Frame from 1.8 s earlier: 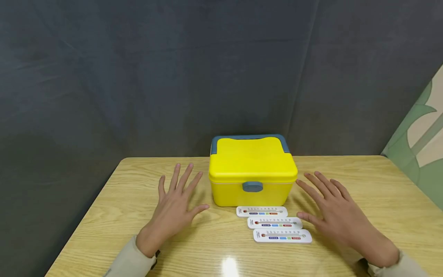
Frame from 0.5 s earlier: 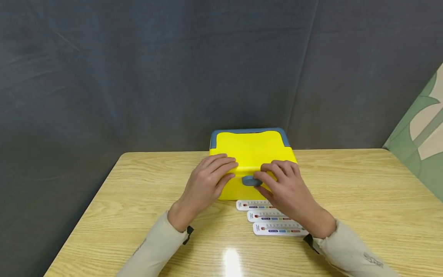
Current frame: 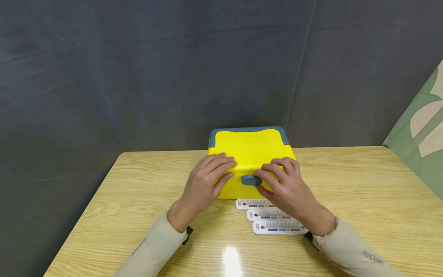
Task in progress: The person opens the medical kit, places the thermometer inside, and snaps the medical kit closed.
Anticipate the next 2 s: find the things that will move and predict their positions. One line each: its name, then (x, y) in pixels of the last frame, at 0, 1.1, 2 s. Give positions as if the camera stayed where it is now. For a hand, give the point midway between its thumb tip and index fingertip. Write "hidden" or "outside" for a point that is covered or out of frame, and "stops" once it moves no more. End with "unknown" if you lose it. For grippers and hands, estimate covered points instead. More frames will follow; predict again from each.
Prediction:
left hand: (240, 171) (240, 171) (228, 167)
right hand: (261, 183) (261, 198) (286, 169)

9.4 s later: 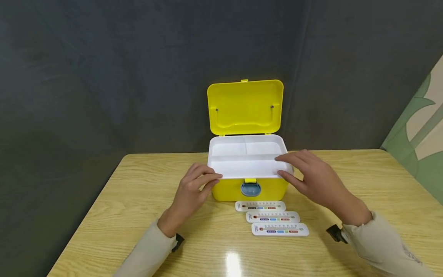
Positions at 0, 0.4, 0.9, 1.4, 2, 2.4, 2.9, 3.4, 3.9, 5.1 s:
white thermometer: (280, 229) (280, 229) (280, 229) (280, 229) (273, 232) (273, 232) (273, 232) (274, 231) (273, 221) (268, 216)
right hand: (282, 169) (278, 201) (275, 234) (281, 234) (282, 236) (284, 235) (283, 234) (282, 231) (280, 221) (280, 211)

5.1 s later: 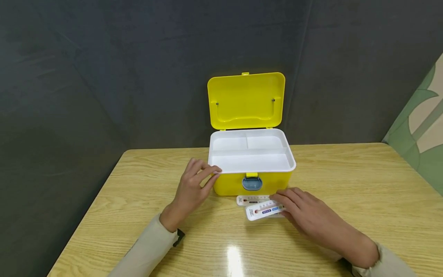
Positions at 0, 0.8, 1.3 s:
white thermometer: (271, 209) (270, 201) (271, 183)
right hand: (282, 205) (287, 198) (286, 182)

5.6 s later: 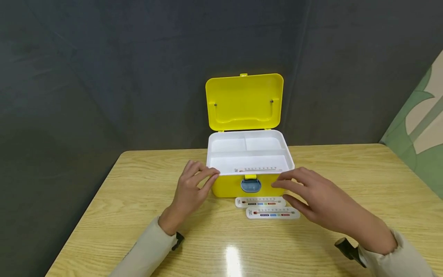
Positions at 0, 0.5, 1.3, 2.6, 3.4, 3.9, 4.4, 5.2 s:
white thermometer: (273, 213) (273, 213) (269, 214) (271, 218) (270, 213) (271, 210) (269, 204) (269, 188)
right hand: (284, 195) (283, 211) (280, 218) (280, 219) (280, 214) (280, 210) (278, 205) (281, 189)

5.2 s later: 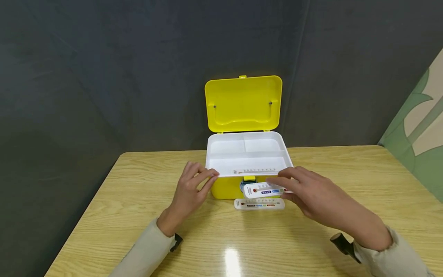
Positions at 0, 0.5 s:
white thermometer: (268, 189) (264, 176)
right hand: (280, 190) (277, 176)

